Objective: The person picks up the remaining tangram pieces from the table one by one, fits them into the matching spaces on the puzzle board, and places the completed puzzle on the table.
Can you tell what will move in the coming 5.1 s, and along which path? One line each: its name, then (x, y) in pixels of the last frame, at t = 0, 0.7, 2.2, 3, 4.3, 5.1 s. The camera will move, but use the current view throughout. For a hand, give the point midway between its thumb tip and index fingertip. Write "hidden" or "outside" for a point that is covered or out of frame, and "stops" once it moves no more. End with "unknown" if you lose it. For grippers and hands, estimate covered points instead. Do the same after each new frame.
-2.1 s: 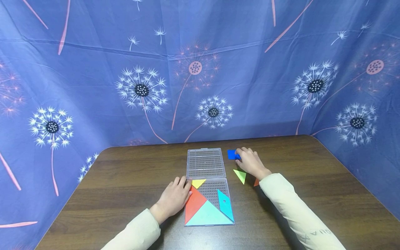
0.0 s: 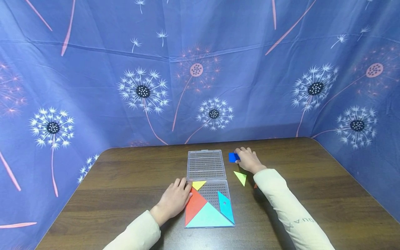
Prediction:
blue square tangram piece: (234, 158) (235, 157) (233, 158) (232, 159) (229, 161) (223, 170)
right hand: (240, 158) (241, 158) (238, 155) (238, 155) (235, 156) (227, 165)

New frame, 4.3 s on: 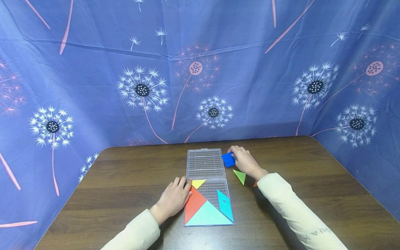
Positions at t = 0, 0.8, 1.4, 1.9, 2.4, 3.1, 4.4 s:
blue square tangram piece: (229, 160) (222, 169) (216, 177) (211, 182) (207, 186) (205, 188) (206, 190)
right hand: (235, 155) (226, 164) (220, 171) (214, 176) (209, 180) (207, 182) (206, 185)

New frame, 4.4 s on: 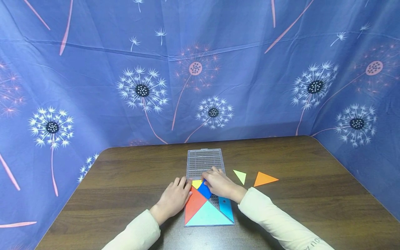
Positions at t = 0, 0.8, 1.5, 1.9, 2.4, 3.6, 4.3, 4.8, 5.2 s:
right hand: (206, 185) (206, 186) (208, 190) (208, 190) (207, 191) (210, 190) (221, 183) (232, 179) (240, 177)

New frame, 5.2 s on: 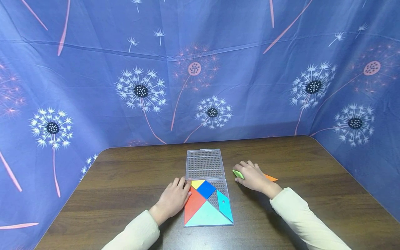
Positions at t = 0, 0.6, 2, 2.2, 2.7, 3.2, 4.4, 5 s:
right hand: (238, 176) (243, 178) (246, 181) (245, 180) (245, 179) (245, 180) (246, 176) (241, 173)

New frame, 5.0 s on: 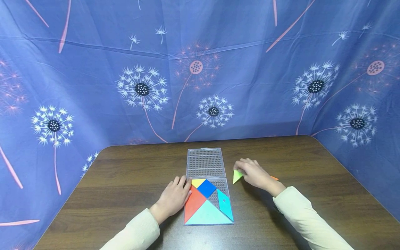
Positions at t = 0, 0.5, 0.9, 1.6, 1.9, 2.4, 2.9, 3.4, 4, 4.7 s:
small light green triangle: (238, 175) (233, 177) (227, 180) (217, 190) (217, 192) (216, 196) stops
right hand: (242, 173) (236, 174) (230, 177) (219, 186) (218, 188) (216, 193) stops

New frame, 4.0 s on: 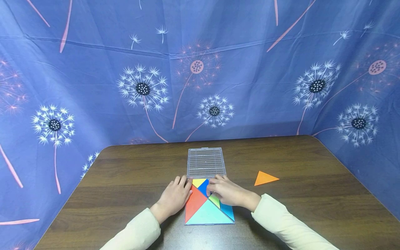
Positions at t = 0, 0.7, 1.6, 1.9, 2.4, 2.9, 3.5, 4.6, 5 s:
right hand: (215, 199) (215, 196) (217, 194) (220, 191) (232, 186) (246, 183) (261, 180) (266, 181) (265, 180)

